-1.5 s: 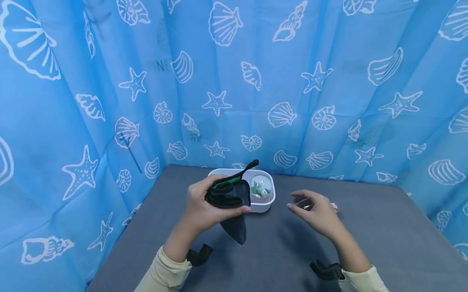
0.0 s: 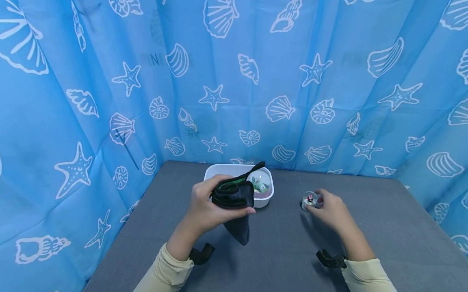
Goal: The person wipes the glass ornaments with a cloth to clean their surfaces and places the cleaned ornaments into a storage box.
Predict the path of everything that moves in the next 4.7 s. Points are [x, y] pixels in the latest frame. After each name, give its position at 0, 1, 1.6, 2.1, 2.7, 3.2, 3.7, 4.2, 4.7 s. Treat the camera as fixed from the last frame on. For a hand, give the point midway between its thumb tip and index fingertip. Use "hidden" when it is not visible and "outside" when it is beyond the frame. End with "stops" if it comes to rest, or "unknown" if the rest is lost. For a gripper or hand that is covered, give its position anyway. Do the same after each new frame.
dark gray and green cloth: [235, 200] [235, 200] [235, 200] [236, 200] [236, 201] [237, 202] [242, 206] [244, 210] [246, 213]
Santa snow globe with white base: [311, 200] [310, 202] [308, 204] [307, 204] [301, 191] [290, 190] [277, 200] [271, 209] [269, 212]
left hand: [250, 196] [250, 196] [250, 197] [251, 197] [251, 197] [253, 199] [260, 204] [265, 209] [268, 212]
right hand: [315, 200] [315, 203] [311, 205] [310, 206] [308, 194] [300, 193] [289, 205] [283, 214] [281, 216]

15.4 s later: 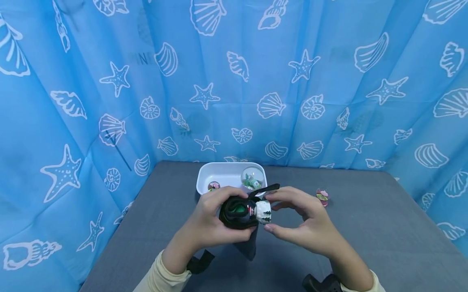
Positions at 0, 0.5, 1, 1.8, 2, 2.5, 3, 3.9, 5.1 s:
Santa snow globe with white base: [258, 212] [258, 212] [260, 213] [258, 213] [258, 213] [259, 213] [259, 213] [282, 204] [283, 207]
right hand: [272, 212] [271, 212] [272, 209] [270, 215] [270, 216] [271, 216] [272, 215] [290, 198] [281, 206]

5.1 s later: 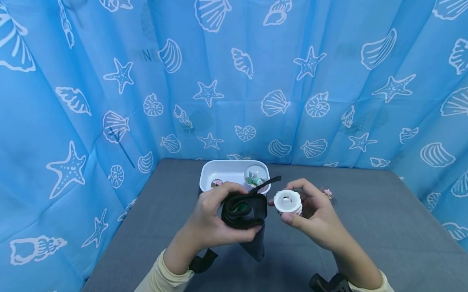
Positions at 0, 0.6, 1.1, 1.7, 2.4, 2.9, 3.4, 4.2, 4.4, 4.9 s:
Santa snow globe with white base: [288, 205] [282, 207] [284, 210] [281, 210] [273, 212] [272, 213] [272, 216] stops
left hand: [258, 211] [259, 212] [260, 212] [261, 213] [261, 213] [262, 214] [264, 217] [267, 218] stops
right hand: [286, 205] [279, 205] [286, 201] [289, 207] [280, 215] [279, 217] [277, 221] [275, 223] [275, 225] [279, 222]

